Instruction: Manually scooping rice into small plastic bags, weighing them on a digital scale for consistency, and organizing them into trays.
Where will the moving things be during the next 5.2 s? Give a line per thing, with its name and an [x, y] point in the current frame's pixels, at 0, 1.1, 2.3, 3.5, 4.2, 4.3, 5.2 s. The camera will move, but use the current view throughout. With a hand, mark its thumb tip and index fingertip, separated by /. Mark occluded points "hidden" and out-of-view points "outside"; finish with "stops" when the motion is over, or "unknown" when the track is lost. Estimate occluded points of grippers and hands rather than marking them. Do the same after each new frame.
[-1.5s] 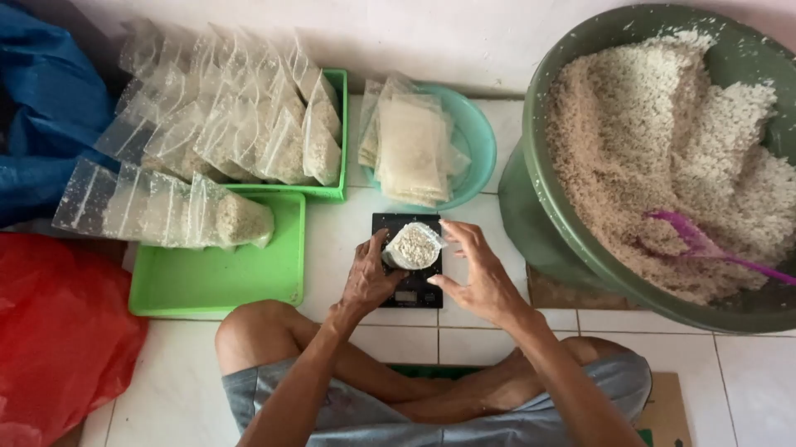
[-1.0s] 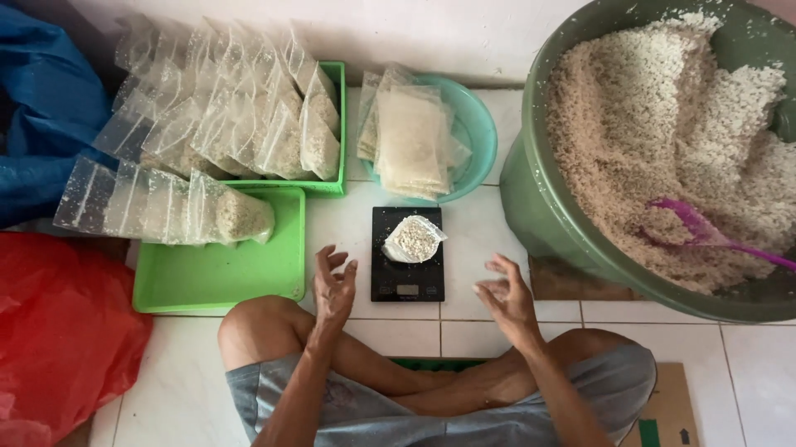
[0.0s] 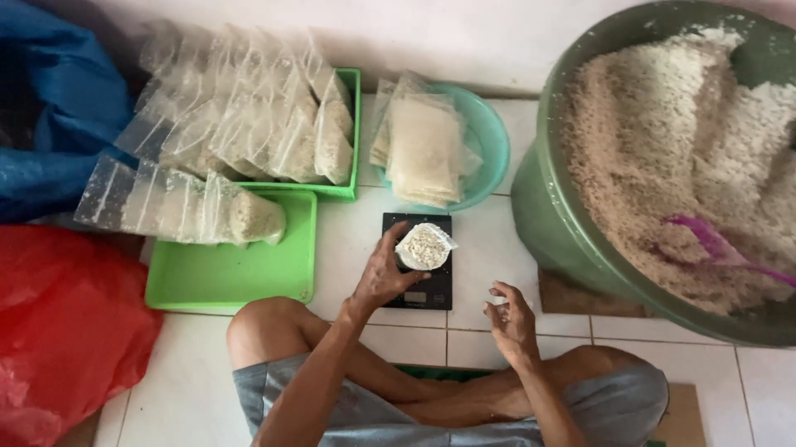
clear zip bag of rice: [424, 247] [623, 165] [630, 155] [635, 150] [633, 156] [634, 155] [621, 170]
left hand: [430, 276]/[405, 222] [663, 186]/[635, 153] [657, 162]/[627, 148] [681, 176]/[638, 117] [669, 177]/[632, 128] [676, 177]/[630, 121] [653, 188]/[611, 144]
right hand: [488, 306]/[496, 284] [632, 235]/[654, 195] [747, 197]/[655, 164] [750, 190]/[676, 178] [741, 195]/[659, 176] [744, 195]/[661, 178] [758, 180]/[678, 173]

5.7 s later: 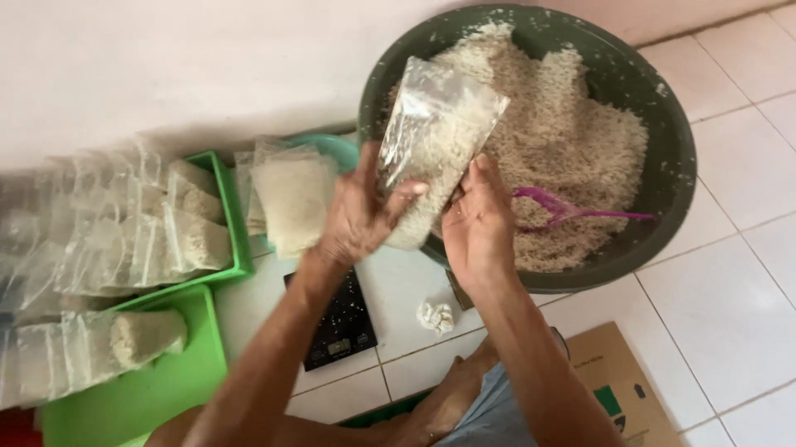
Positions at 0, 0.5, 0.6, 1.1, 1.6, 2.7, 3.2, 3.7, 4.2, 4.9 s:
clear zip bag of rice: [435, 147] [335, 227] [320, 246] [303, 302] [295, 311] [308, 308] [308, 308] [299, 313] stops
left hand: [422, 184]/[396, 141] [286, 241]/[329, 248] [271, 248]/[309, 268] [281, 315]/[297, 308] [279, 328]/[280, 303] [256, 347]/[256, 333] [248, 348]/[222, 332] [291, 343]/[269, 313] [269, 341]/[251, 317] [270, 341]/[264, 325]
right hand: [475, 156]/[466, 153] [372, 226]/[357, 230] [364, 241]/[349, 248] [335, 293]/[326, 301] [327, 304]/[314, 297] [395, 315]/[387, 300] [378, 320]/[391, 285] [318, 329]/[321, 291] [336, 320]/[346, 280] [328, 316]/[325, 293]

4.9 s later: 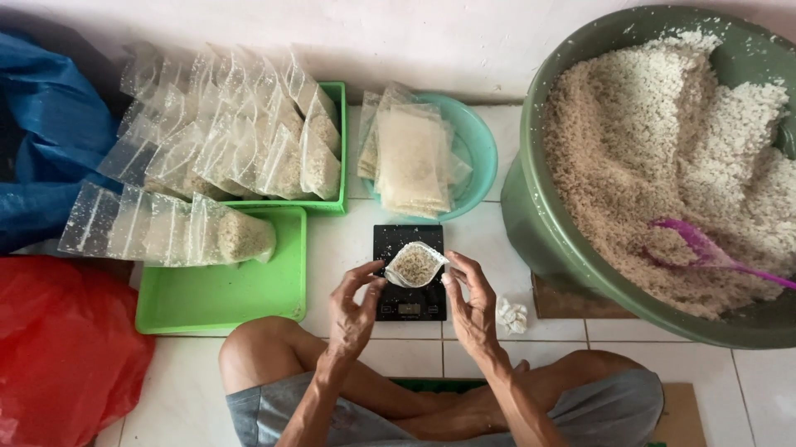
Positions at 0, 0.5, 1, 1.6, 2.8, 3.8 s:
clear zip bag of rice: [414, 264] [412, 261] [431, 259] [443, 267] [439, 262] [464, 322]
left hand: [381, 279]/[381, 263] [383, 264]/[388, 261] [392, 267]/[415, 229] [399, 256]/[411, 231] [402, 230]/[416, 239] [453, 301]/[454, 296]
right hand: [444, 274]/[446, 252] [446, 260]/[440, 258] [470, 254]/[462, 255] [483, 253]/[478, 251] [481, 257]/[480, 259] [484, 295]/[483, 301]

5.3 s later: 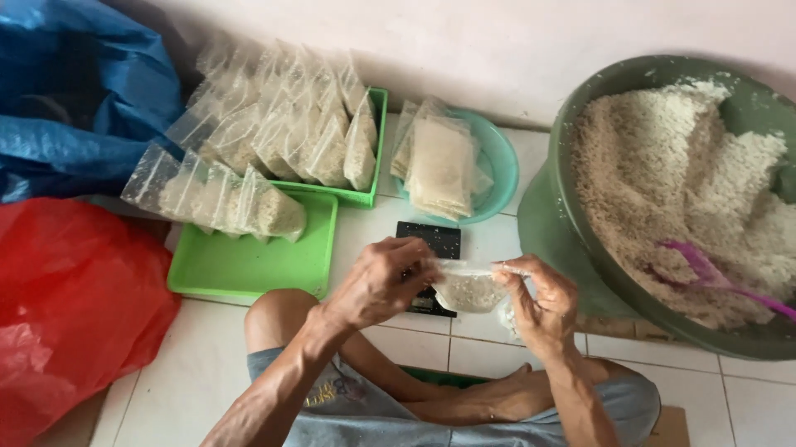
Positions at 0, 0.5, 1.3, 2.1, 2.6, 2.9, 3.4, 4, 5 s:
clear zip bag of rice: [469, 284] [472, 278] [357, 248] [278, 204] [292, 201] [291, 204] [298, 201] stops
left hand: [441, 275]/[434, 277] [457, 337]/[460, 244] [387, 289]/[363, 291] [309, 220]/[294, 227] [315, 219]/[280, 213] [314, 230]/[294, 241] [346, 217]/[329, 213] [339, 220]/[323, 206] [301, 243]/[297, 246]
right hand: [499, 272]/[494, 270] [518, 257]/[517, 256] [366, 277]/[376, 261] [435, 307]/[431, 302] [459, 314]/[453, 312] [455, 317]/[450, 312] [462, 319]/[457, 313] [466, 321]/[462, 315] [451, 324]/[450, 314]

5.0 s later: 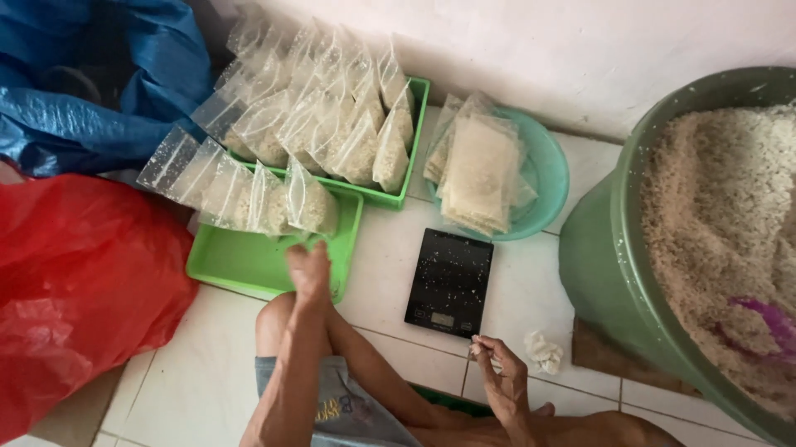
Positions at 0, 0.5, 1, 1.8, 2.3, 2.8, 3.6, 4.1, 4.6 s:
clear plastic zip bag: [479, 170] [479, 170] [479, 170] [479, 170] [479, 170] [479, 170] [474, 163] [473, 177] [509, 185]
left hand: [320, 246]/[316, 248] [288, 224]/[263, 219] [279, 229]/[242, 223] [274, 222]/[249, 218] [303, 238]/[289, 222] [461, 193]/[433, 195] [439, 178]/[435, 185] [443, 211]/[444, 216] [465, 249]/[474, 252]
right hand: [475, 351]/[475, 339] [471, 350]/[470, 341] [376, 297]/[375, 273] [301, 260]/[295, 213] [400, 293]/[398, 268] [480, 351]/[482, 329] [477, 351]/[477, 331] [496, 255]/[518, 240] [471, 213]/[556, 173]

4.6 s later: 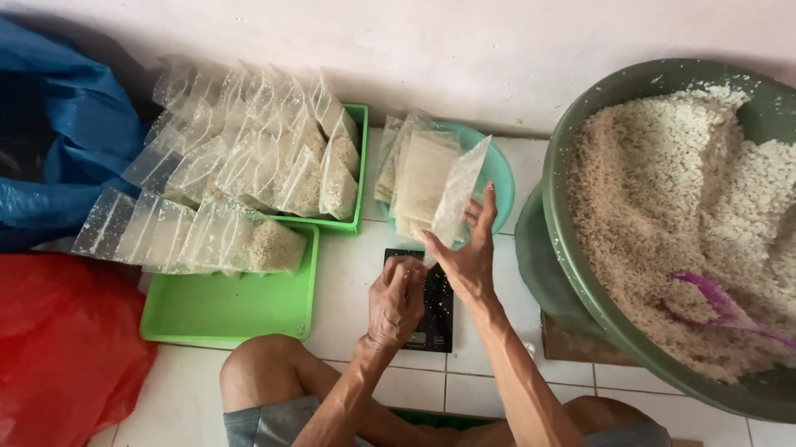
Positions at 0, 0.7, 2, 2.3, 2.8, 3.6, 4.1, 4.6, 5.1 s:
clear plastic zip bag: [456, 199] [456, 318] [688, 140] [660, 176] [666, 188] [679, 190] [691, 210] [693, 214] [684, 208]
purple plastic scoop: [724, 305] [724, 305] [744, 298] [719, 297] [744, 278] [720, 273] outside [738, 208] [741, 194]
left hand: [416, 268]/[425, 270] [467, 400]/[452, 270] [785, 221]/[722, 80] [724, 224]/[682, 136] [713, 234]/[684, 140] [704, 234]/[683, 144] [697, 253]/[704, 164] [691, 252]/[702, 166] [702, 246]/[695, 161]
right hand: [419, 232]/[493, 185] [437, 394]/[466, 308] outside [786, 332]/[777, 325] outside [757, 280]/[747, 281] outside outside outside

